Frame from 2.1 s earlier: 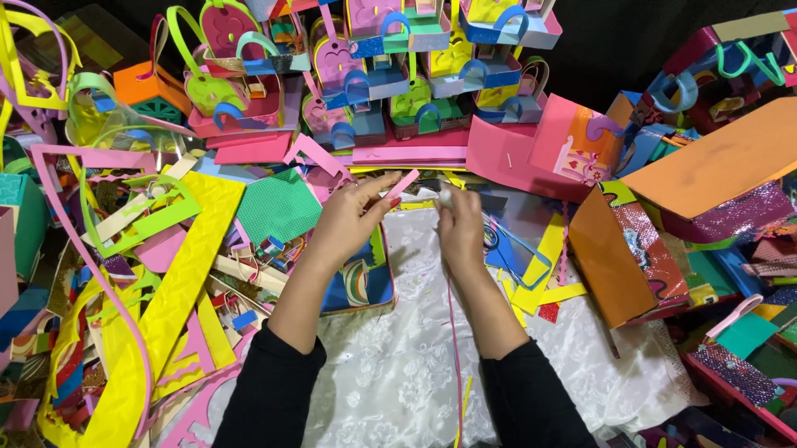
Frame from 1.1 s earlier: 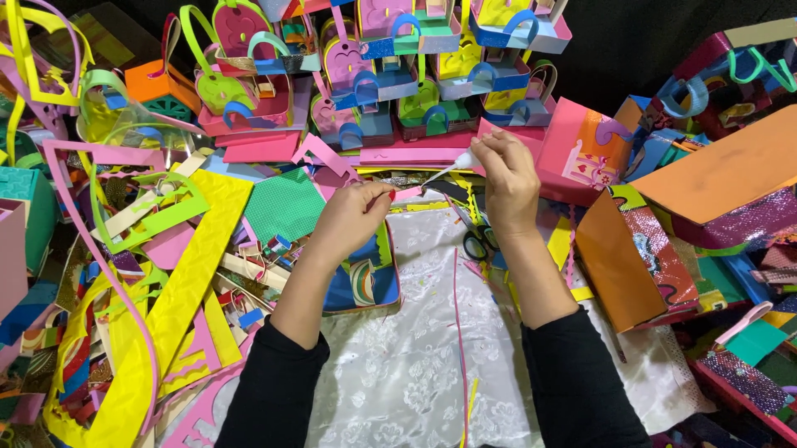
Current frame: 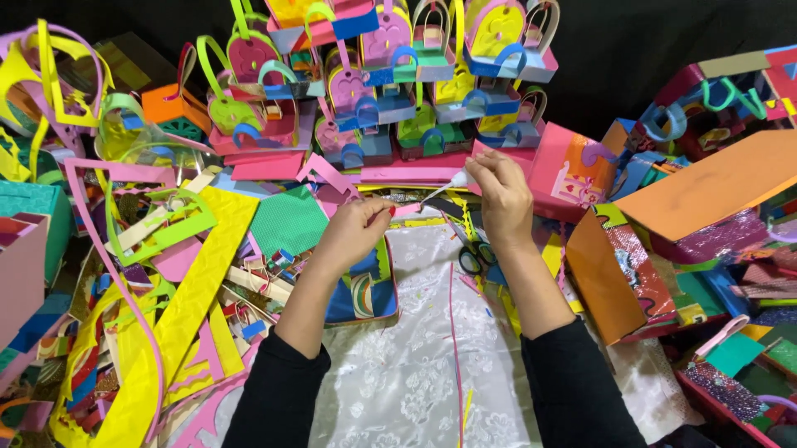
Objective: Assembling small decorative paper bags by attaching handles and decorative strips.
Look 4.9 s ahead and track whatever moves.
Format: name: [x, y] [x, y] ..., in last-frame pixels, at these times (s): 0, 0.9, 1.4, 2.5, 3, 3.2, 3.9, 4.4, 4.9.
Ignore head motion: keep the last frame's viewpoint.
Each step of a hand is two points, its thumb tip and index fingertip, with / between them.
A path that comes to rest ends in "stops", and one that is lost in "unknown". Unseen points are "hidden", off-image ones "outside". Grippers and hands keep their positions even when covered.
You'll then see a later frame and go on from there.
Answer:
pink foam handle strip: [403, 210] [402, 210] [404, 213] [403, 206] [401, 213] [401, 215] [398, 222] [384, 219] [365, 216]
small white glue bottle: [461, 179] [458, 178] [460, 177] [463, 182] [443, 223] [446, 224] hidden hidden hidden
blue and green foam craft basket: [364, 289] [364, 289] [364, 289] [364, 289] [364, 289] [364, 289] [364, 289] [364, 289] [362, 271]
left hand: [389, 220]/[398, 211] [387, 221]/[398, 212] [388, 220]/[398, 212] [386, 219]/[398, 208] [373, 205]/[396, 194] [368, 210]/[394, 199] [374, 226]/[395, 218] [375, 242]/[387, 183] [353, 276]/[313, 192]
right hand: [475, 165]/[468, 164] [470, 164]/[467, 163] [473, 164]/[467, 164] [471, 185]/[466, 172] [435, 237]/[445, 220] [438, 239]/[447, 222] [410, 236]/[411, 221] [392, 231]/[395, 216] [387, 233]/[394, 220]

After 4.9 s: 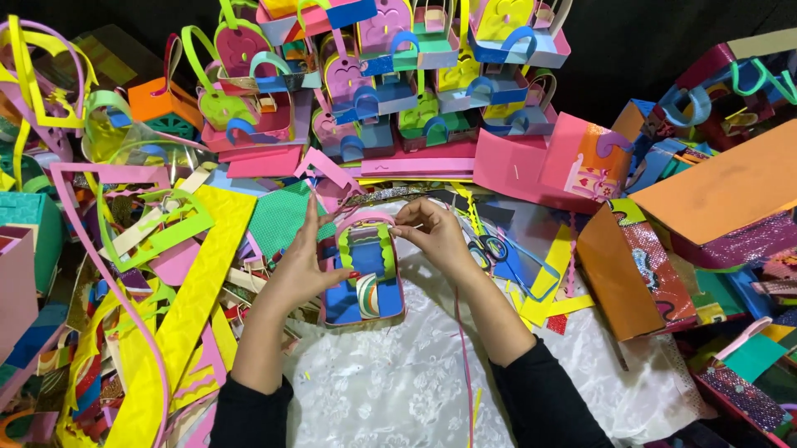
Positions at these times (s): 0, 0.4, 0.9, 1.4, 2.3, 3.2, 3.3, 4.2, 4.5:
pink foam handle strip: [366, 215] [365, 217] [364, 218] [364, 218] [364, 219] [367, 211] [367, 211] [395, 231] [398, 232]
blue and green foam craft basket: [365, 274] [366, 274] [364, 274] [365, 274] [363, 274] [362, 269] [363, 268] [382, 279] [383, 280]
left hand: [356, 279]/[311, 193] [349, 277]/[319, 210] [348, 276]/[322, 213] [349, 276]/[324, 212] [348, 277]/[325, 213] [339, 264]/[333, 209] [341, 262]/[338, 208] [360, 261]/[369, 236] [367, 266]/[370, 233]
right hand: [390, 232]/[396, 218] [389, 235]/[397, 221] [391, 235]/[397, 221] [389, 236]/[395, 222] [390, 233]/[397, 220] [413, 224]/[408, 218] [408, 242]/[399, 218] [424, 260]/[419, 245] [423, 261]/[420, 244]

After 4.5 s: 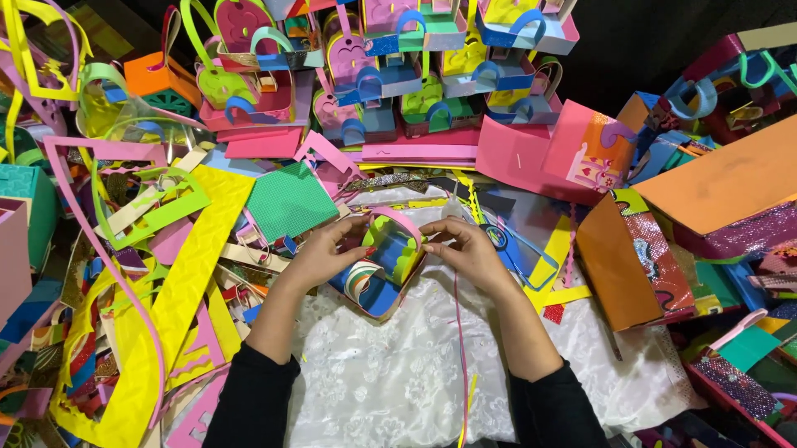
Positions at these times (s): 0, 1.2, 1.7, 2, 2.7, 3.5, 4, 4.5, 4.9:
pink foam handle strip: [398, 218] [399, 218] [386, 176] [389, 193] [382, 193] stops
blue and green foam craft basket: [382, 265] [382, 266] [385, 245] [394, 252] [391, 251] [387, 249] [390, 245] stops
left hand: [367, 251]/[371, 219] [373, 252]/[372, 220] [354, 259]/[349, 228] [353, 258]/[352, 238] [356, 252]/[357, 245] [355, 252]/[353, 229] [359, 249]/[355, 220] [362, 250]/[355, 211] [364, 252]/[360, 232]
right hand: [423, 248]/[420, 231] [421, 256]/[423, 240] [411, 238]/[420, 211] [424, 244]/[427, 217] [429, 233]/[425, 217] [403, 256]/[404, 222] [410, 244]/[406, 223] [403, 287]/[405, 279] [412, 264]/[414, 253]

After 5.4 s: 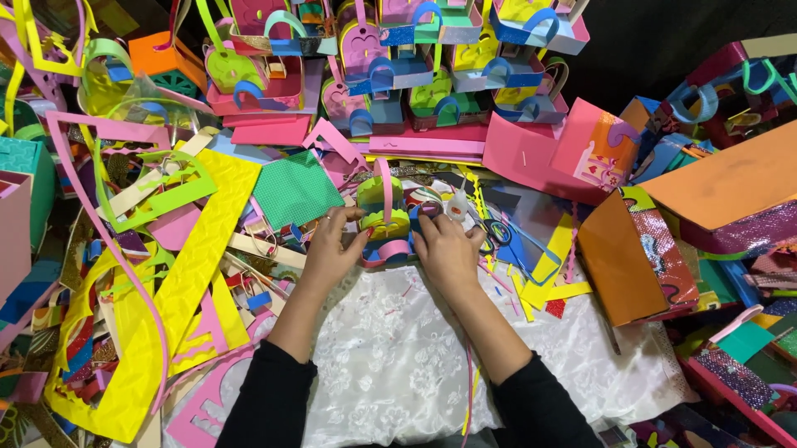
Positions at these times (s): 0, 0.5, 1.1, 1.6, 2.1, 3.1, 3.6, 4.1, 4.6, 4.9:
pink foam handle strip: [386, 184] [388, 185] [389, 187] [388, 183] [390, 183] [386, 184] [383, 175] [381, 183] [372, 168] [396, 172]
blue and green foam craft basket: [396, 229] [396, 228] [398, 229] [398, 227] [399, 227] [398, 227] [397, 221] [396, 223] [391, 214] [396, 213]
left hand: [368, 235]/[362, 216] [370, 237]/[365, 218] [376, 243]/[365, 213] [386, 222]/[386, 216] [384, 217]/[366, 188] [367, 193]/[363, 169] [355, 217]/[355, 199] [368, 245]/[353, 217] [359, 245]/[330, 206] [356, 248]/[328, 213]
right hand: [414, 233]/[420, 218] [416, 229]/[424, 221] [412, 237]/[416, 225] [413, 237]/[414, 225] [416, 238]/[416, 231] [413, 241]/[412, 236] [430, 251]/[423, 247] [424, 259]/[423, 242] [430, 246]/[430, 233] [440, 237]/[452, 224]

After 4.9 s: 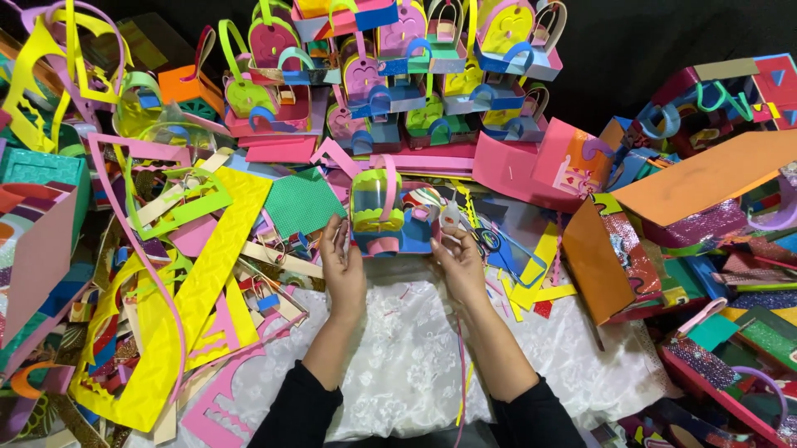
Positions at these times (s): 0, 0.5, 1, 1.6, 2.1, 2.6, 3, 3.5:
pink foam handle strip: [391, 180] [431, 114] outside outside outside stops
blue and green foam craft basket: [392, 218] [422, 166] outside outside outside stops
left hand: [356, 251]/[332, 219] [352, 246]/[349, 227] [386, 252]/[387, 233] [389, 256]/[395, 239] [393, 257]/[400, 242] stops
right hand: [432, 240]/[444, 228] [472, 195]/[479, 192] [523, 7]/[527, 13] outside [465, 21]/outside [473, 16]/outside [474, 34]/[507, 15] [437, 56]/[466, 12]

